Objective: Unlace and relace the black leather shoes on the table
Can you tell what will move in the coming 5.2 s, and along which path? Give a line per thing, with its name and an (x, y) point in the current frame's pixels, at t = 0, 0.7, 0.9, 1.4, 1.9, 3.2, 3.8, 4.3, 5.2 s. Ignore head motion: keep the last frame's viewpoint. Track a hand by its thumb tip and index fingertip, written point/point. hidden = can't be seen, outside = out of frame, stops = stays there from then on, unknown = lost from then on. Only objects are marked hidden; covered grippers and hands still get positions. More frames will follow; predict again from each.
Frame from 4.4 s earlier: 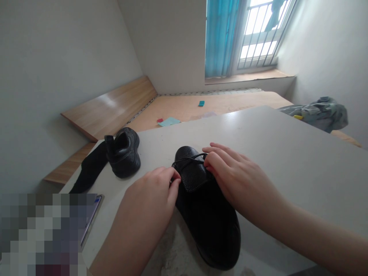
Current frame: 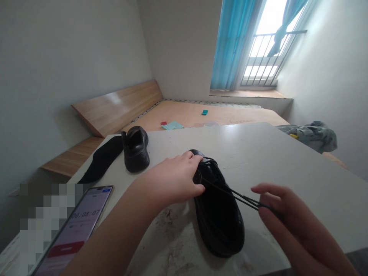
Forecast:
black leather shoe: (216, 203) (212, 195) (212, 196) (211, 195) (215, 202) stops
black shoelace: (221, 188) (215, 184) (218, 189) (217, 186) (206, 155) (203, 162) (208, 162) (204, 164) (208, 164)
left hand: (202, 186)/(201, 159) (240, 239)/(228, 231) (235, 236)/(227, 237) (253, 244)/(235, 229) (204, 176)/(208, 181) unknown
right hand: (250, 210)/(245, 189) (231, 211)/(253, 234) (242, 234)/(265, 267) (239, 216)/(261, 246) (203, 130)/(211, 140) (247, 85)/(245, 106) (215, 138)/(208, 137) (217, 165)/(216, 169) (220, 169)/(217, 172)

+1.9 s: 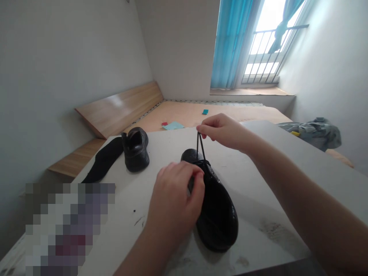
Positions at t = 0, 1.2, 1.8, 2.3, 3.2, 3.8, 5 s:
black shoelace: (201, 153) (199, 160) (203, 161) (201, 163) (204, 163) (200, 164) (204, 160)
right hand: (198, 130)/(206, 140) (239, 84)/(236, 105) (209, 137)/(203, 136) (214, 164)/(213, 167) (216, 168)/(213, 171) (208, 176)/(201, 170) (218, 165)/(217, 171)

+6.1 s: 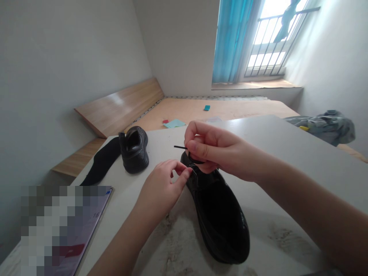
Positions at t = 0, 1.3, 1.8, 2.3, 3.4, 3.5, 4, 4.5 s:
black leather shoe: (215, 205) hidden hidden (220, 216) (219, 208) stops
black shoelace: (195, 161) (182, 214) (191, 215) (214, 155) (201, 163) (201, 164) (206, 155) (208, 157)
right hand: (181, 149)/(195, 151) (165, 182)/(183, 192) (175, 175)/(189, 187) (201, 124)/(214, 140) (213, 171)/(222, 172) (212, 166)/(221, 170) (197, 152)/(208, 157) (199, 149)/(207, 155)

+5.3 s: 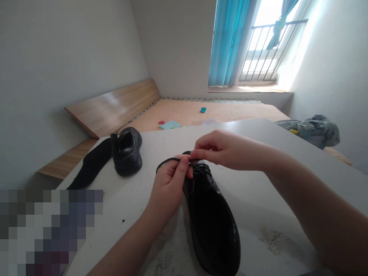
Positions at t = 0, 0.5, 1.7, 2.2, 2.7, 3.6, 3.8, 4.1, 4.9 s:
black shoelace: (191, 163) (188, 166) (196, 169) (199, 170) (199, 171) (202, 164) stops
left hand: (188, 156)/(192, 175) (194, 163)/(204, 159) (162, 168)/(166, 160) (191, 174)/(187, 185) (188, 171)/(179, 185) (202, 166)/(201, 166) (199, 163)/(201, 166) (201, 166)/(202, 168) (202, 169)/(201, 169)
right hand: (191, 157)/(205, 165) (195, 165)/(203, 167) (214, 148)/(213, 146) (209, 174)/(217, 178) (214, 169)/(225, 177) (206, 167)/(207, 168) (210, 174)/(215, 176) (209, 179)/(214, 177) (202, 175)/(196, 158)

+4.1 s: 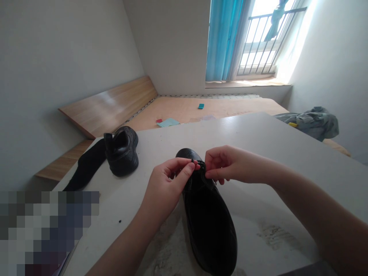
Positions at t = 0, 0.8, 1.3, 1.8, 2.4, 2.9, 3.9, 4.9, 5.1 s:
black shoelace: (200, 165) (197, 164) (196, 163) (195, 165) (196, 165) (192, 172) (192, 172) (197, 169) (196, 169)
left hand: (196, 164)/(198, 165) (197, 166)/(197, 167) (197, 163)/(190, 166) (196, 162)/(197, 162) (201, 168)/(199, 175) (195, 163)/(198, 168) (195, 161)/(197, 166) (192, 172)/(198, 169) (191, 170)/(198, 166)
right hand: (205, 177)/(211, 174) (197, 172)/(192, 155) (192, 171)/(203, 169) (191, 170)/(204, 172) (194, 169)/(206, 171) (194, 167)/(198, 169) (198, 167)/(199, 169) (199, 168)/(201, 172) (199, 170)/(203, 172)

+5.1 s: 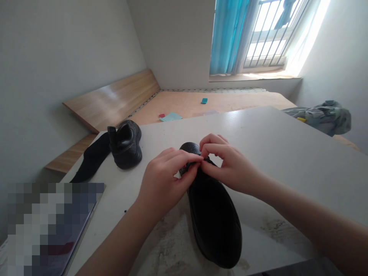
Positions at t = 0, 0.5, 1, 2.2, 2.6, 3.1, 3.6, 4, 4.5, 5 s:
black shoelace: (201, 163) (202, 165) (202, 162) (200, 155) stops
left hand: (195, 163)/(203, 159) (195, 165)/(199, 159) (195, 165)/(195, 166) (199, 161)/(200, 160) (195, 149)/(200, 157) (187, 156)/(189, 169) (195, 150)/(198, 156) (197, 150)/(200, 164) (200, 161)/(206, 147) (196, 150)/(206, 154)
right hand: (203, 163)/(207, 165) (201, 157)/(205, 165) (204, 153)/(208, 159) (200, 154)/(204, 166) (200, 154)/(200, 162) (201, 156)/(205, 168) (201, 157)/(205, 169) (201, 155)/(203, 167) (199, 157)/(199, 166) (199, 158)/(198, 167)

